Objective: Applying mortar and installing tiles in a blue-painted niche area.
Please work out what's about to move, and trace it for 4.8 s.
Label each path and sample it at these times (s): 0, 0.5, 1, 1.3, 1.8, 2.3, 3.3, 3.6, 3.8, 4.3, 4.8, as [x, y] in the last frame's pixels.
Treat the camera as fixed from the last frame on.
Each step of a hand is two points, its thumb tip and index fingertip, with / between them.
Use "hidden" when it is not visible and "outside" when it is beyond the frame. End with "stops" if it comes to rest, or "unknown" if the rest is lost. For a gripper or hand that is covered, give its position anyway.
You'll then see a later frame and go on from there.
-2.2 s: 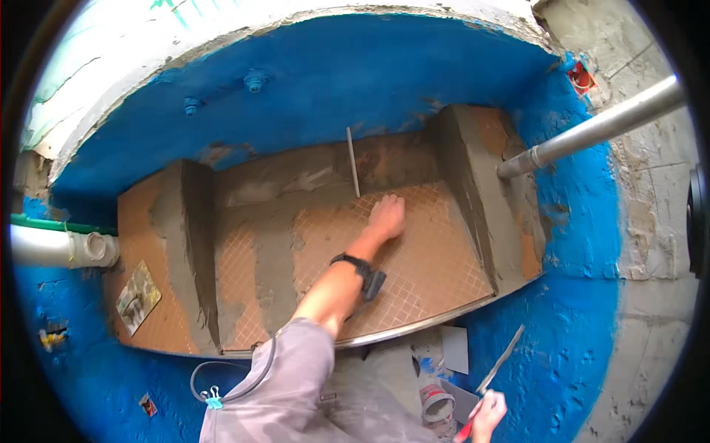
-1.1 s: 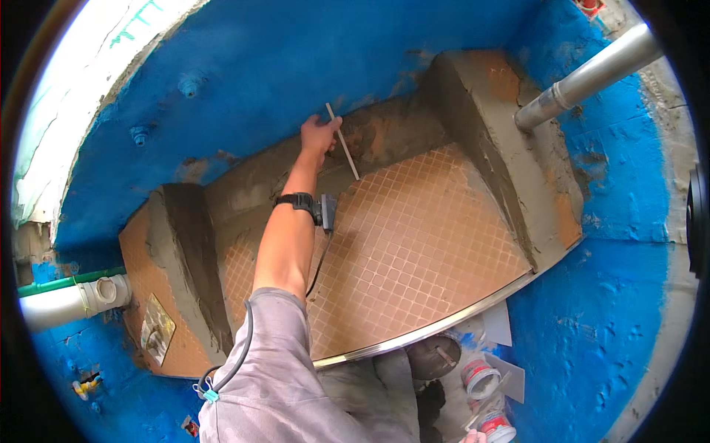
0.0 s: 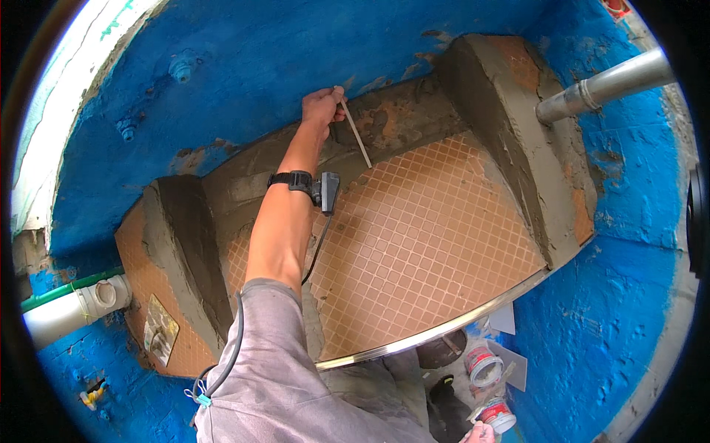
narrow white tile strip: [355, 130] [350, 120] [435, 362] [391, 329] [399, 278] stops
red-handled rectangular trowel: [490, 399] [487, 389] [454, 409] [452, 403] [432, 364] [424, 349] [425, 356] [423, 353] [422, 359] [401, 344] [389, 343]
wooden-handled mortar trowel: [450, 344] [450, 344] [450, 344] [450, 344] [450, 344] [437, 345] [440, 354] [426, 369] [425, 364] [438, 345] [432, 337]
left hand: [341, 87]/[344, 94] [304, 71]/[316, 71] [473, 379]/[464, 385] [400, 342]/[398, 344] [414, 344]/[405, 348] [411, 367]/[403, 362] [411, 369]/[406, 366] [408, 357]/[410, 366] [406, 361]/[407, 370] [384, 353]/[386, 359] [378, 349]/[378, 354]
right hand: [478, 424]/[474, 424] [477, 411]/[473, 415] [451, 411]/[452, 412] [440, 415]/[440, 417] [422, 374]/[415, 375] [439, 342]/[440, 342] [422, 370]/[423, 374] [406, 394]/[410, 394] [410, 386]/[414, 386] [436, 349]/[432, 351] [431, 338]/[434, 340]

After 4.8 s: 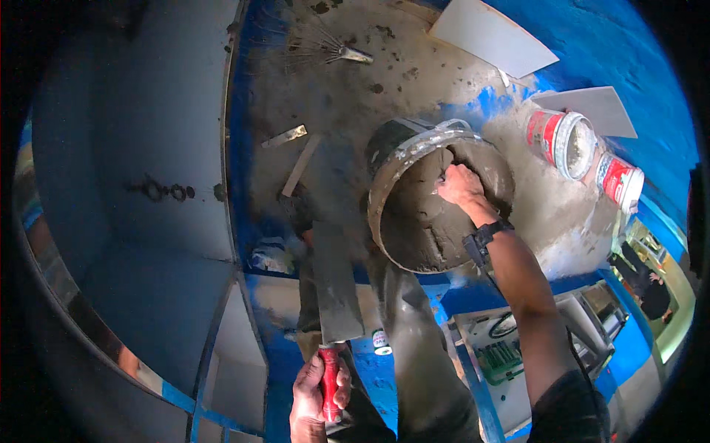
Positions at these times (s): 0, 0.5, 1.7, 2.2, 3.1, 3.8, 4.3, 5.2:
red-handled rectangular trowel: [336, 310] [332, 308] hidden hidden hidden hidden [319, 394] outside
wooden-handled mortar trowel: [444, 177] [437, 174] [545, 332] hidden hidden [600, 340] [438, 178] [474, 247]
right hand: [442, 182]/[452, 179] [428, 186]/[441, 182] [569, 346]/[574, 343] unknown

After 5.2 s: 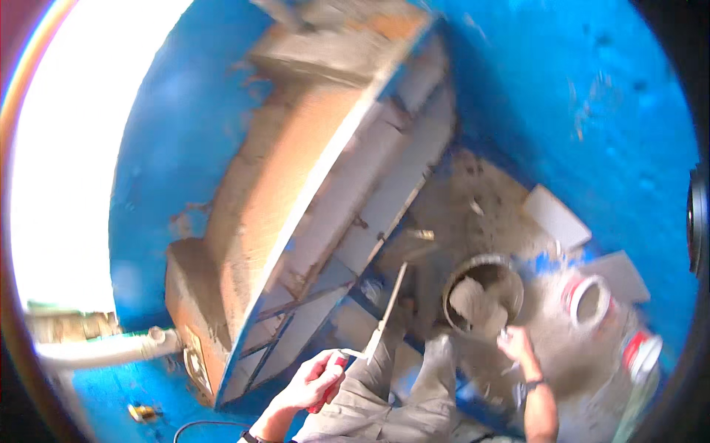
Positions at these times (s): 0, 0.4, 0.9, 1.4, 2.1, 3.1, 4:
red-handled rectangular trowel: [377, 327] [250, 314] [187, 321] [182, 296] [293, 273] [558, 403] [622, 422]
wooden-handled mortar trowel: [484, 310] [503, 295] [267, 143] [334, 144] [492, 322] [494, 304] [494, 304]
left hand: [339, 365]/[346, 363] [239, 366]/[253, 352] [195, 359]/[200, 348] [188, 337]/[196, 328] [247, 334]/[289, 338] [470, 407]/[484, 378] unknown
right hand: [499, 339]/[506, 341] [535, 373]/[543, 376] [260, 162]/[268, 153] [317, 224]/[335, 207] [495, 347]/[498, 341] [535, 404]/[531, 409] [622, 423]/[617, 424]

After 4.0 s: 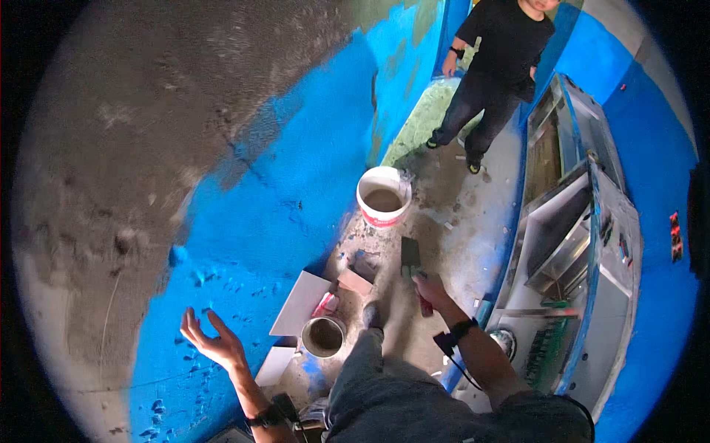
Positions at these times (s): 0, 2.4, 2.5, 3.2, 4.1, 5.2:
red-handled rectangular trowel: [414, 268] [388, 295] [381, 306] outside outside outside
left hand: [209, 309]/[192, 303] outside outside unknown
right hand: [413, 271]/[415, 280] [374, 295]/[387, 297] [365, 305]/[378, 306] outside outside outside

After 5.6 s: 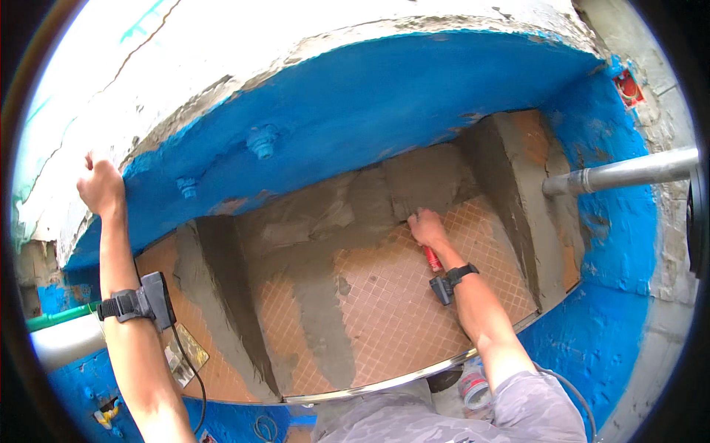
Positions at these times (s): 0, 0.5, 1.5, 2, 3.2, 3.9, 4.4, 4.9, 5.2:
red-handled rectangular trowel: [408, 205] [346, 227] [341, 230] [352, 198] [385, 181] [331, 225] [341, 223] [319, 268] [317, 257]
left hand: [95, 153]/[105, 165] [98, 148]/[104, 161] [96, 141]/[105, 153] [92, 146]/[100, 159] [99, 143]/[106, 149] [101, 144]/[108, 147] [96, 141]/[106, 151] [99, 139]/[108, 149] [102, 137]/[110, 147]
right hand: [414, 214]/[420, 215] [362, 242]/[370, 242] [368, 235]/[372, 229] [383, 204]/[383, 200] [408, 180]/[410, 174] [354, 236]/[362, 231] [365, 222]/[368, 214] [344, 279]/[352, 271] [331, 277]/[336, 275]

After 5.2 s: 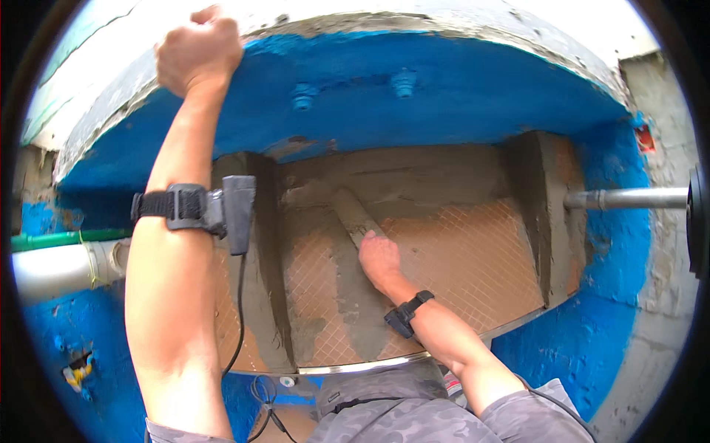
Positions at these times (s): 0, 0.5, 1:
red-handled rectangular trowel: [357, 221] [458, 215] [490, 224]
left hand: [198, 13]/[188, 34] [189, 23]/[183, 34] [184, 27]/[182, 41]
right hand: [369, 244]/[372, 243] [469, 234]/[473, 233] [487, 238]/[490, 235]

